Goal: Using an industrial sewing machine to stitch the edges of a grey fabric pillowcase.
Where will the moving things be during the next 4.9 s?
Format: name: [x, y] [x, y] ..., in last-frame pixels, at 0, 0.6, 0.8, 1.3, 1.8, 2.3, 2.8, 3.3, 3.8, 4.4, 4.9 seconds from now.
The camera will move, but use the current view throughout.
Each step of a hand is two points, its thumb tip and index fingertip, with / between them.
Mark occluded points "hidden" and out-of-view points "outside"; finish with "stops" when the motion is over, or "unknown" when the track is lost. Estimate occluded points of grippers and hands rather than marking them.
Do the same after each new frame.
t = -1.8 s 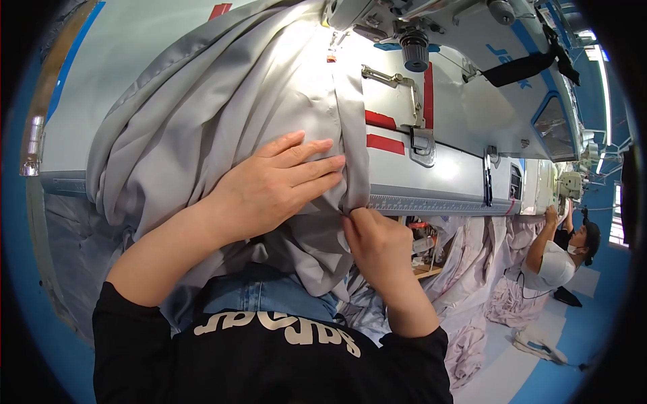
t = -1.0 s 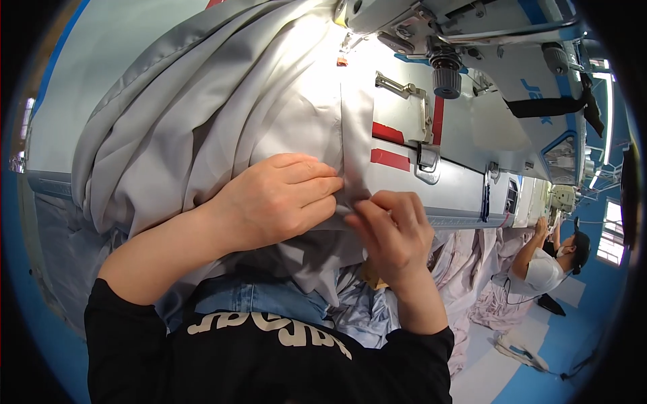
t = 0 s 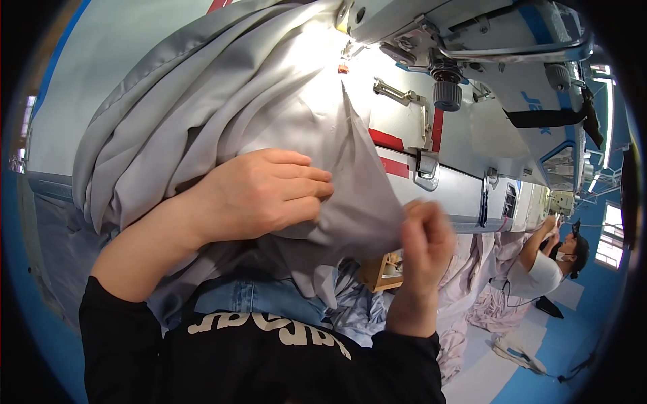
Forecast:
grey fabric pillowcase: [243, 126] [233, 157] [234, 157] [234, 155] [233, 149] [235, 151] [231, 150] [222, 114] [231, 108] [247, 149] [240, 143]
left hand: [307, 212]/[308, 200] [317, 293]/[302, 289] [323, 299]/[315, 291] [307, 250]/[299, 237] [321, 269]/[309, 268] [326, 285]/[304, 286] [321, 278]/[300, 281] [313, 176]/[343, 122] [311, 147]/[337, 111] [313, 127]/[343, 104] [305, 100]/[298, 95]
right hand: [395, 222]/[403, 227] [340, 281]/[349, 281] [329, 266]/[341, 268] [315, 275]/[326, 280] [313, 295]/[322, 292] [291, 293]/[276, 285] [348, 249]/[348, 240] [313, 264]/[305, 258] [314, 258]/[306, 249] [328, 235]/[319, 228] [334, 214]/[315, 208]

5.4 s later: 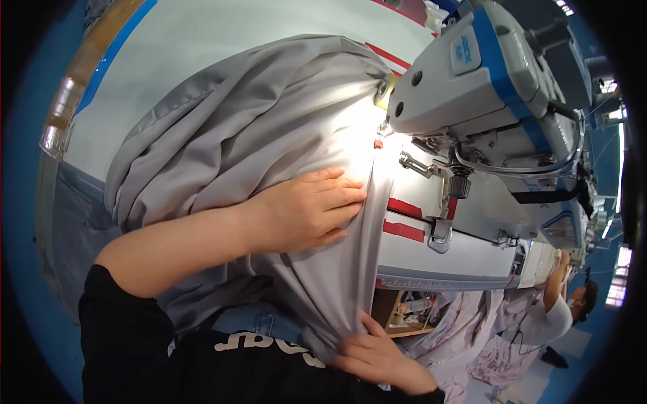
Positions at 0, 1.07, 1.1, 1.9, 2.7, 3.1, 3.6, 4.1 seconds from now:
grey fabric pillowcase: [253, 172] [264, 146] [261, 146] [256, 149] [279, 161] [282, 170] [260, 171] [251, 190]
metal swing-away hem guide: [440, 235] [406, 225] [404, 224] [396, 202] [402, 204] [389, 185] [380, 162] [380, 162]
left hand: [342, 227]/[362, 203] [325, 233]/[369, 190] [326, 232]/[369, 190] [341, 234]/[382, 195] [368, 221]/[396, 181] [356, 235]/[367, 227] [333, 287]/[323, 262] [289, 343]/[282, 320]
right hand: [340, 366]/[332, 361] [391, 267]/[396, 247] [396, 264]/[403, 242] [384, 245]/[380, 226] [412, 256]/[409, 244] [416, 195]/[437, 183] [290, 346]/[294, 340] [306, 330]/[298, 323]

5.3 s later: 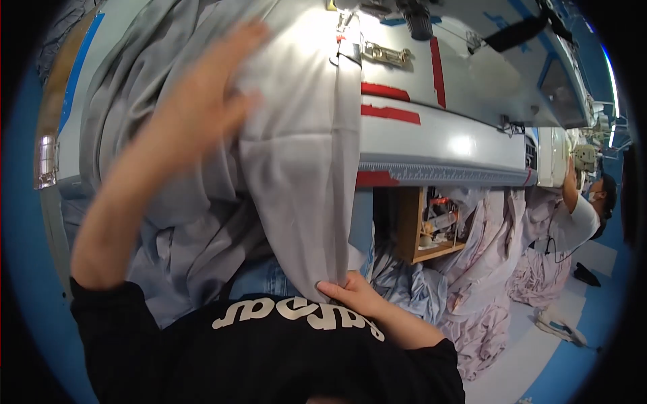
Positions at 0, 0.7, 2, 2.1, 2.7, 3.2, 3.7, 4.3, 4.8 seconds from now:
grey fabric pillowcase: [248, 151] [215, 148] [217, 108] [233, 118] [214, 119] [214, 109] [215, 94] [224, 66] [224, 70]
left hand: [250, 98]/[252, 35] [333, 302]/[327, 278] [219, 47]/[199, 2] [225, 66]/[200, 14] [195, 42]/[185, 13] [192, 62]/[175, 28] [202, 27]/[189, 4] outside outside
right hand: [317, 293]/[313, 286] [349, 283]/[347, 263] [339, 283]/[351, 271] [344, 283]/[358, 275] [349, 284]/[355, 285] [347, 252]/[352, 247] [354, 201]/[360, 197] [355, 122]/[354, 115] [355, 112]/[357, 108]

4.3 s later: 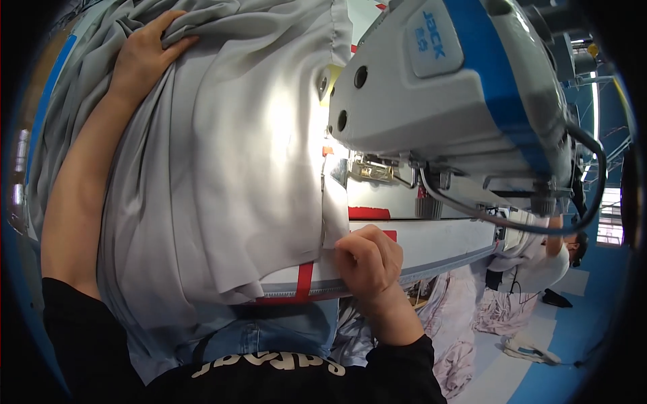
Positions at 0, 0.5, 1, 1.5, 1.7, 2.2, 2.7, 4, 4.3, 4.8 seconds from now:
grey fabric pillowcase: [207, 162] [207, 138] [201, 138] [142, 207] [154, 274] [169, 283] [230, 328] [222, 311] [224, 309] [236, 303]
left hand: [192, 36]/[186, 12] [193, 14]/outside [185, 25]/outside [72, 106]/[73, 85] [70, 136]/[63, 103] [103, 151]/[107, 125] [100, 298]/[106, 304] [115, 338]/[108, 332] [125, 344]/[116, 332] [154, 344]/[162, 335]
right hand: [341, 238]/[343, 242] [343, 228]/[347, 230] [351, 222]/[351, 214] [251, 299]/[233, 287] [388, 315]/[383, 307] [325, 286]/[338, 249] [451, 299]/[453, 278] [413, 284]/[417, 274] [408, 282]/[412, 273] [407, 281]/[409, 273]

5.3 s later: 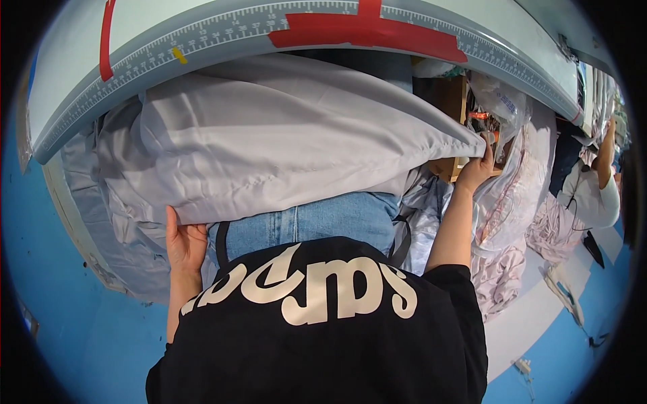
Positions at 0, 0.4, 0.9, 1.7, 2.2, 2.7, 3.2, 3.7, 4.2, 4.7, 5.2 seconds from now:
grey fabric pillowcase: [273, 146] [269, 140] [276, 136] [228, 148] [241, 139] [253, 147] [276, 140] [299, 141] [287, 134] [270, 137] [278, 146]
left hand: [164, 208]/[178, 194] [168, 205]/[180, 193] [169, 205]/[179, 195] [169, 214]/[179, 194] [166, 222]/[184, 199] [168, 225]/[180, 206] [147, 226]/[156, 202] [76, 228]/[77, 210] [77, 216]/[81, 202] [102, 193]/[105, 182] [102, 201]/[106, 190]
right hand: [478, 145]/[482, 135] [371, 171]/[373, 159] [359, 164]/[361, 157] [415, 150]/[387, 154] [445, 136]/[430, 119] [458, 144]/[448, 128] [467, 137]/[459, 123] [492, 144]/[487, 133] [517, 153]/[511, 141] [534, 166]/[530, 161] [531, 167]/[527, 160]

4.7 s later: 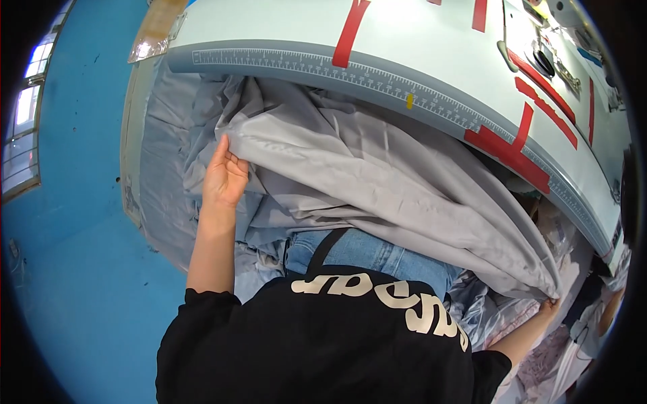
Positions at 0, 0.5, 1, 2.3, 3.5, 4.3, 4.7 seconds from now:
grey fabric pillowcase: [379, 182] [388, 193] [420, 207] [357, 176] [381, 182] [389, 186] [397, 189]
left hand: [219, 136]/[227, 130] [203, 142]/[213, 136] [159, 136]/[163, 129] [174, 149]/[181, 141] [235, 125]/[243, 118] [148, 115]/[155, 108] [262, 166]/[274, 155]
right hand: [558, 294]/[557, 289] [556, 294]/[555, 286] [554, 286]/[554, 282] [452, 250]/[461, 212] [559, 293]/[568, 279] [528, 268]/[537, 247] [491, 251]/[496, 239]

